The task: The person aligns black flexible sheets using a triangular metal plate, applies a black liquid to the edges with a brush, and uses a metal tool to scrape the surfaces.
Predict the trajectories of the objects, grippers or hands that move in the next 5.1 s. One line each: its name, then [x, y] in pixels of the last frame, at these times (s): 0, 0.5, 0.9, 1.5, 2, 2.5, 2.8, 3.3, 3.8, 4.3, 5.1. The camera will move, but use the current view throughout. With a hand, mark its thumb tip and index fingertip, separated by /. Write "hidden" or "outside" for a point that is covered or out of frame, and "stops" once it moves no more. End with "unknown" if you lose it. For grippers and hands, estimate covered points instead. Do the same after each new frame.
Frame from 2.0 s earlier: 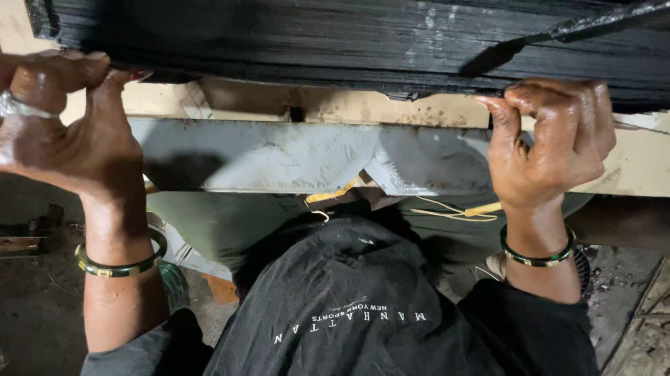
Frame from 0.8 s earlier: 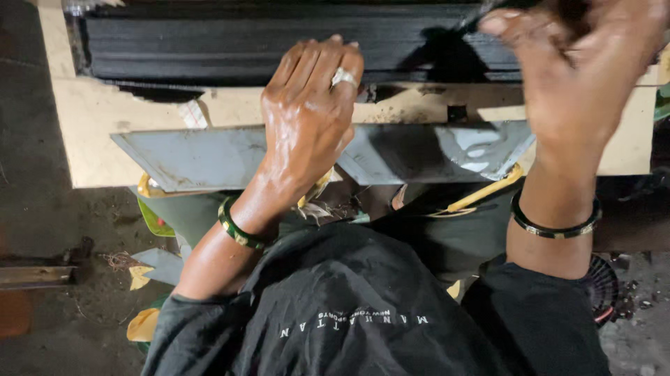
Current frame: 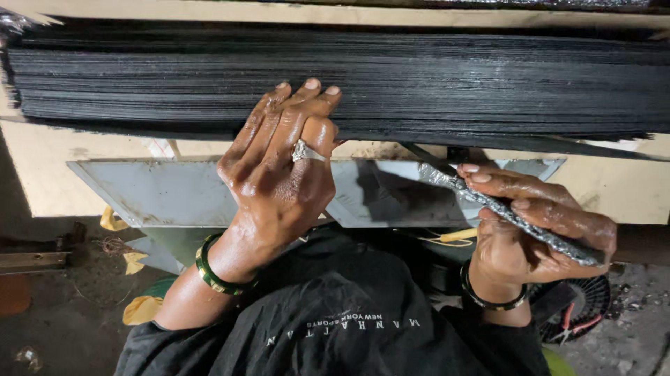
knife-like metal tool with wrapped handle: [502, 211] [487, 230] [511, 194] [548, 206] [513, 205] [501, 207] [494, 209] [479, 208] [373, 188] [458, 220] [529, 202]
left hand: [318, 115]/[326, 120] [323, 124]/[331, 125] [332, 129]/[329, 124] [328, 115]/[328, 120] [320, 123]/[326, 125] [323, 130]/[328, 124] [328, 135]/[326, 127] [317, 133]/[318, 124] [314, 142]/[311, 120] [317, 136]/[316, 120] [331, 132]/[335, 117]
right hand: [495, 212]/[527, 195] [488, 231]/[495, 216] [499, 190]/[529, 178] [591, 220]/[622, 201] [513, 204]/[575, 202] [495, 212]/[529, 201] [507, 190]/[545, 198] [509, 219]/[504, 195] [397, 156]/[391, 150] [500, 207]/[543, 204] [521, 186]/[545, 187]

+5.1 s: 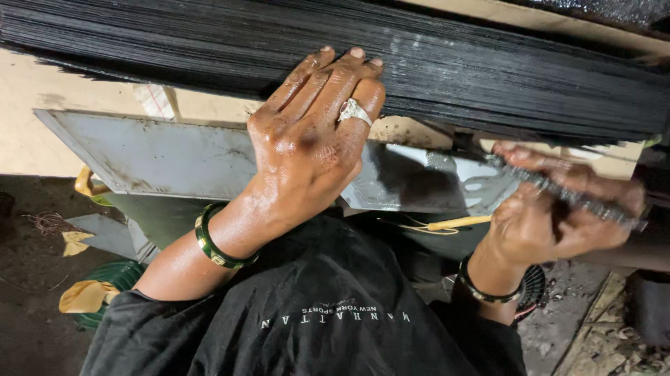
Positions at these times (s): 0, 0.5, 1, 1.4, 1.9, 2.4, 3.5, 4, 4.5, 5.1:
knife-like metal tool with wrapped handle: [544, 185] [418, 218] [540, 194] [562, 168] [543, 181] [558, 184] [522, 184] [546, 164] [590, 127] [600, 97]
left hand: [362, 95]/[373, 79] [366, 97]/[367, 81] [375, 92]/[373, 86] [381, 83]/[394, 71] [386, 79]/[390, 78] [374, 94]/[383, 90] [375, 112]/[378, 96] [367, 115]/[383, 91] [305, 161]/[324, 81] [252, 151]/[305, 72]
right hand: [528, 174]/[555, 174] [424, 257]/[434, 232] [544, 187]/[583, 186] [543, 164]/[590, 161] [517, 174]/[570, 176] [555, 180]/[580, 174] [520, 175]/[548, 181] [634, 267]/[661, 239] [526, 181]/[630, 93] [495, 162]/[525, 86]

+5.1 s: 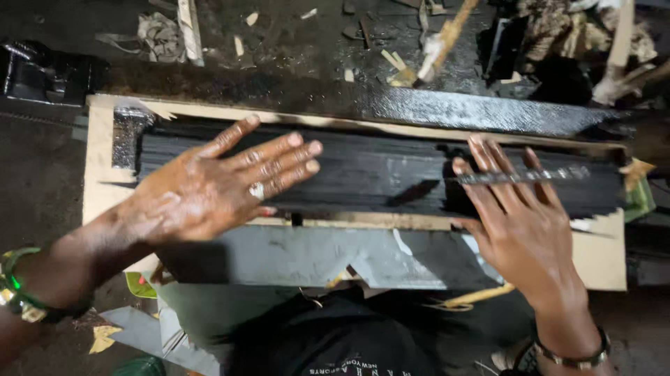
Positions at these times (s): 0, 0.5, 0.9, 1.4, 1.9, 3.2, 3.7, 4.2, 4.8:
left hand: [274, 217]/[309, 165] [239, 181]/[302, 168] [257, 201]/[310, 179] [273, 207]/[318, 186] [283, 205]/[311, 163] [231, 211]/[223, 212] [230, 219]/[224, 219] [226, 198]/[227, 199] [214, 199]/[218, 205]
right hand: [453, 218]/[456, 164] [461, 210]/[452, 156] [450, 207]/[443, 167] [466, 226]/[488, 184] [434, 195]/[473, 145] [268, 165]/[273, 97] [243, 160]/[246, 95] [377, 217]/[368, 209] [458, 200]/[459, 208]

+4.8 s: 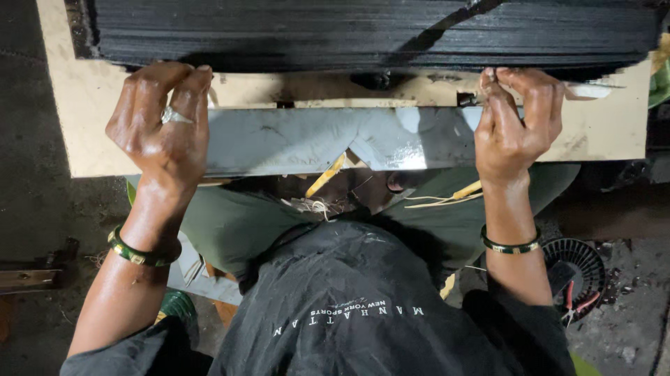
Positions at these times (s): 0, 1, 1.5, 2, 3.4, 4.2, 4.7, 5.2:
thin grey notched metal sheet: [348, 129] [348, 129] [348, 129] [348, 143] [347, 151] [360, 154] [463, 140] [444, 139]
right hand: [485, 75]/[486, 82] [456, 172]/[464, 182] [482, 103]/[490, 110] [382, 174]/[392, 122] [378, 173]/[376, 112] [399, 156]/[389, 131] [651, 137]/[628, 130] unknown

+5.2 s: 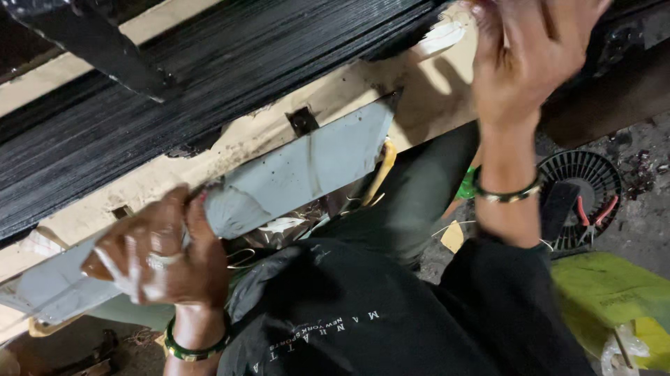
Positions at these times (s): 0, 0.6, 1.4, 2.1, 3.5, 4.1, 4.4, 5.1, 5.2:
thin grey notched metal sheet: [304, 134] [259, 122] [238, 127] [248, 129] [291, 149] [294, 134] [296, 133] [242, 129] [250, 134]
left hand: [188, 199]/[179, 197] [177, 219]/[168, 205] [192, 201]/[178, 189] [197, 191]/[175, 181] [229, 212]/[220, 200] [249, 171]/[237, 155] [245, 177]/[248, 156] [175, 158]/[190, 122] [184, 166]/[181, 133]

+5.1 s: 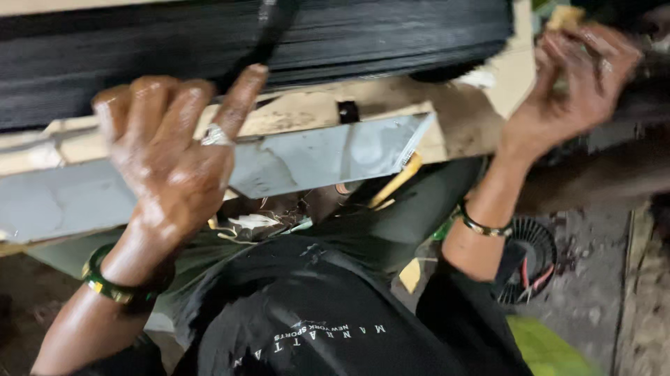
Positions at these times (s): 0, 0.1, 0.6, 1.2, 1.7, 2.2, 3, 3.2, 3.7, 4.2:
thin grey notched metal sheet: [288, 99] [289, 107] [288, 107] [235, 99] hidden hidden hidden hidden hidden hidden
thin grey notched metal sheet: [246, 165] [246, 165] [246, 165] [246, 165] [246, 165] [211, 172] [162, 181] [169, 187] [174, 180] [171, 177]
left hand: [226, 103]/[261, 72] [232, 113]/[249, 80] [251, 125]/[242, 114] [142, 125]/[124, 109] [37, 141]/[37, 137] [42, 141]/[43, 122] [222, 205]/[177, 133] [227, 205]/[193, 134] [231, 196]/[197, 131] [234, 197]/[195, 131]
right hand: [553, 43]/[553, 39] [565, 54]/[563, 55] [574, 68]/[565, 66] [522, 84]/[550, 40] [470, 85]/[419, 84] [401, 107]/[394, 13] [302, 174]/[293, 137] [267, 187]/[257, 124] [274, 181]/[264, 127] [279, 175]/[265, 121]

